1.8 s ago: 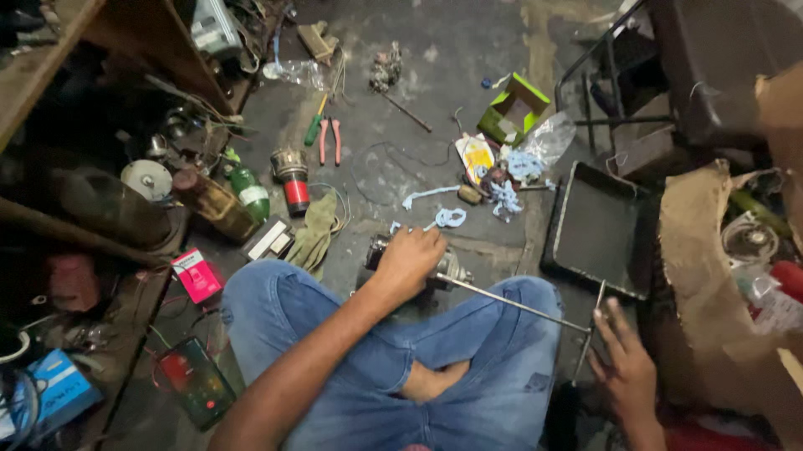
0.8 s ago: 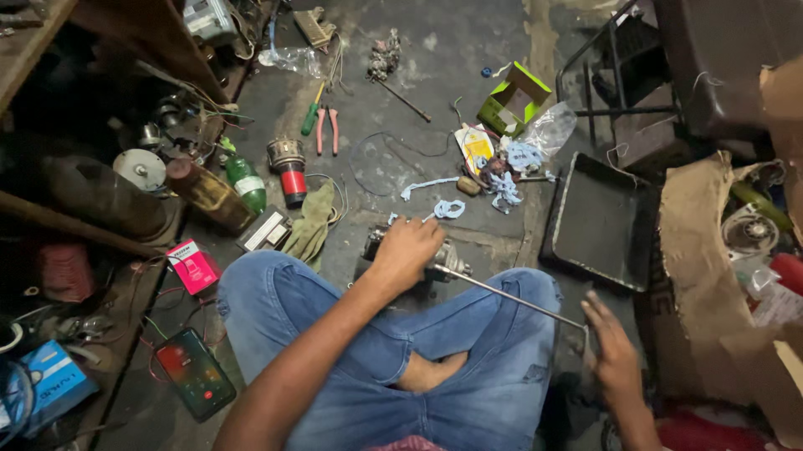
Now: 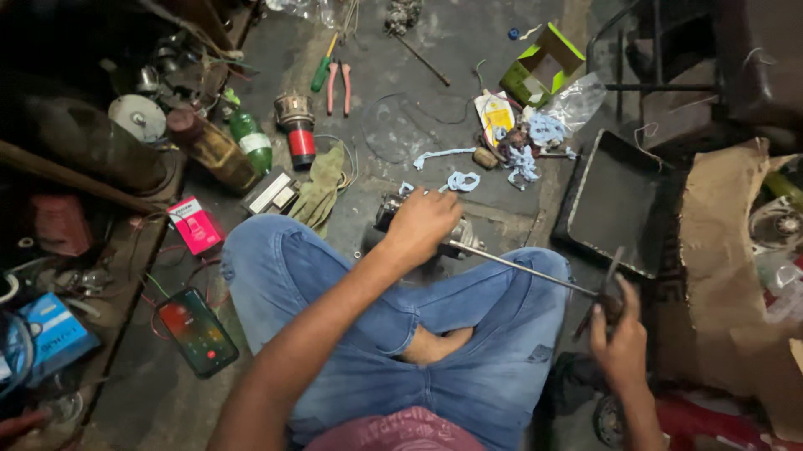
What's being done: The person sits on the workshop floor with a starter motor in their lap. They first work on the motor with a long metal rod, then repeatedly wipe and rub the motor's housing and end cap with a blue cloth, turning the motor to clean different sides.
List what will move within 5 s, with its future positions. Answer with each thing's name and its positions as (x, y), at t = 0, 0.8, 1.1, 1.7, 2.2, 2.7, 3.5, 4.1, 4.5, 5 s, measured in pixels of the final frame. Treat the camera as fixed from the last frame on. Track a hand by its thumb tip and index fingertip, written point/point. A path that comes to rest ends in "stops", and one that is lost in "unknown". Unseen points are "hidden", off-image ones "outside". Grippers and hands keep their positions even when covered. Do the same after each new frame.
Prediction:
long metal T-handle socket wrench: (524, 268) (529, 274) (521, 273) (523, 282) (528, 284) (534, 281) (541, 268) (552, 268) (560, 258) (557, 252)
left hand: (437, 227)/(450, 216) (443, 226)/(453, 215) (448, 227)/(458, 215) (446, 236)/(455, 226) (453, 234)/(458, 225) (455, 229)/(460, 220) (447, 223)/(459, 210) (447, 230)/(461, 215) (458, 231)/(465, 220) (453, 235)/(463, 221)
right hand: (599, 309)/(621, 279) (580, 320)/(596, 293) (582, 301)/(583, 293) (592, 304)/(588, 311) (588, 306)/(592, 308) (592, 315)/(598, 305) (669, 304)/(632, 307) (687, 289)/(639, 286) (685, 282)/(642, 286) (684, 274)/(637, 279)

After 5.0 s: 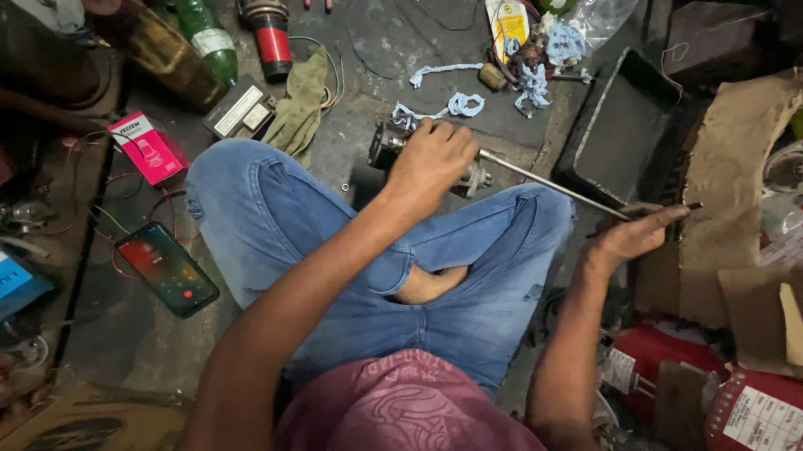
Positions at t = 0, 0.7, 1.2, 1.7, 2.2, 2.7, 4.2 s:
black and silver starter motor: (427, 160) (426, 160) (424, 159) (424, 158) (425, 159) (420, 158) (412, 154)
long metal T-handle socket wrench: (555, 187) (550, 179) (544, 174) (535, 162) (539, 168) (565, 164) (521, 220)
left hand: (451, 167)/(463, 152) (449, 163)/(472, 136) (445, 158)/(473, 126) (434, 177)/(464, 112) (436, 162)/(473, 122) (431, 167)/(461, 138) (410, 174)/(397, 128)
right hand: (683, 214)/(632, 217) (668, 200)/(625, 197) (661, 186)/(622, 202) (663, 180)/(620, 181) (656, 176)/(618, 191) (687, 152)/(654, 173) (534, 183)/(521, 190)

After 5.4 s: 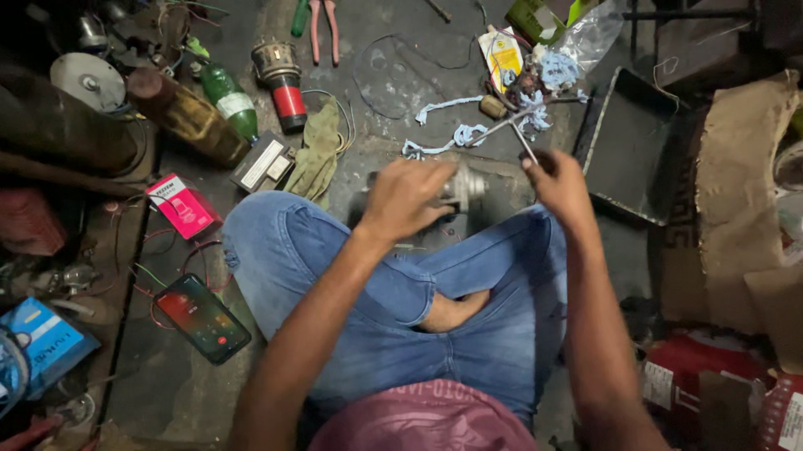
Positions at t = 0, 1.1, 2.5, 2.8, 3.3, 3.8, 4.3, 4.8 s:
black and silver starter motor: (427, 195) (431, 197) (431, 192) (425, 192) (421, 190) (421, 187) (422, 183) (418, 180)
left hand: (450, 213)/(453, 170) (469, 204)/(470, 160) (445, 203)/(429, 154) (434, 191)/(417, 143) (433, 186)/(408, 147) (437, 156)/(397, 134) (436, 148)/(397, 131) (435, 147)/(397, 125)
right hand: (526, 158)/(528, 154) (490, 215)/(485, 199) (491, 204)/(490, 192) (498, 189)/(493, 187) (488, 178)/(484, 197) (476, 173)/(470, 197) (479, 157)/(477, 177) (472, 160)/(461, 181)

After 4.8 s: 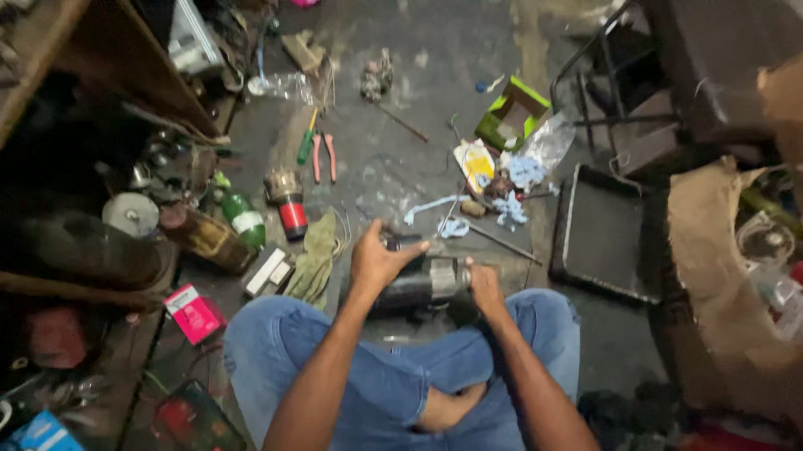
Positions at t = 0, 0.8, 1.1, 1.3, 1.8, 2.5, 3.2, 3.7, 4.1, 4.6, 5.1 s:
black and silver starter motor: (414, 276) (417, 273) (421, 278) (425, 275) (435, 271) (421, 275) stops
left hand: (425, 246)/(390, 228) (429, 244)/(395, 229) (434, 244)/(396, 225) (438, 247)/(403, 236) (446, 245)/(409, 230) (375, 208)/(405, 234) (377, 206)/(402, 229) (387, 206)/(402, 224) (385, 206)/(401, 225) (375, 201)/(402, 224) (372, 203)/(402, 226)
right hand: (464, 254)/(456, 273) (461, 260)/(460, 252) (475, 250)/(462, 268) (475, 252)/(463, 268) (487, 251)/(476, 276) (479, 254)/(471, 282) (474, 256)/(465, 271) (478, 253)/(469, 278) (463, 257)/(470, 269) (475, 256)/(478, 276) (481, 271)/(464, 277)

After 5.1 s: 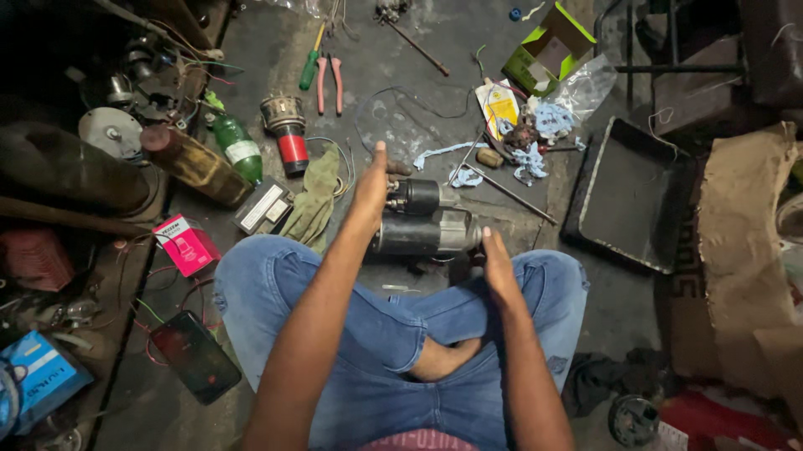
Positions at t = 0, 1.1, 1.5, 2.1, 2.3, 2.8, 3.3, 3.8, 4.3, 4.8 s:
right hand: (488, 224)/(469, 228) (483, 212)/(480, 238) (485, 222)/(469, 224) (481, 213)/(477, 238) (482, 216)/(475, 242) (488, 224)/(483, 237) (491, 218)/(477, 230) (488, 221)/(468, 237) (496, 214)/(480, 231) (490, 221)/(468, 228)

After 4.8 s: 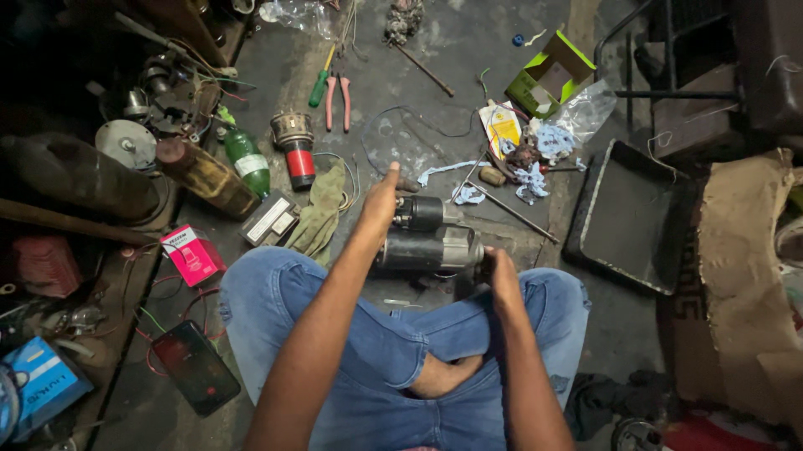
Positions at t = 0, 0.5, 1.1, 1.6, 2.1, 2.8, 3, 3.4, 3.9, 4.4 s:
right hand: (492, 238)/(470, 245) (478, 226)/(480, 253) (486, 241)/(466, 244) (482, 242)/(470, 241) (479, 233)/(478, 254) (482, 236)/(474, 249) (485, 233)/(475, 250) (482, 239)/(477, 251) (482, 235)/(479, 253) (483, 241)/(477, 253)

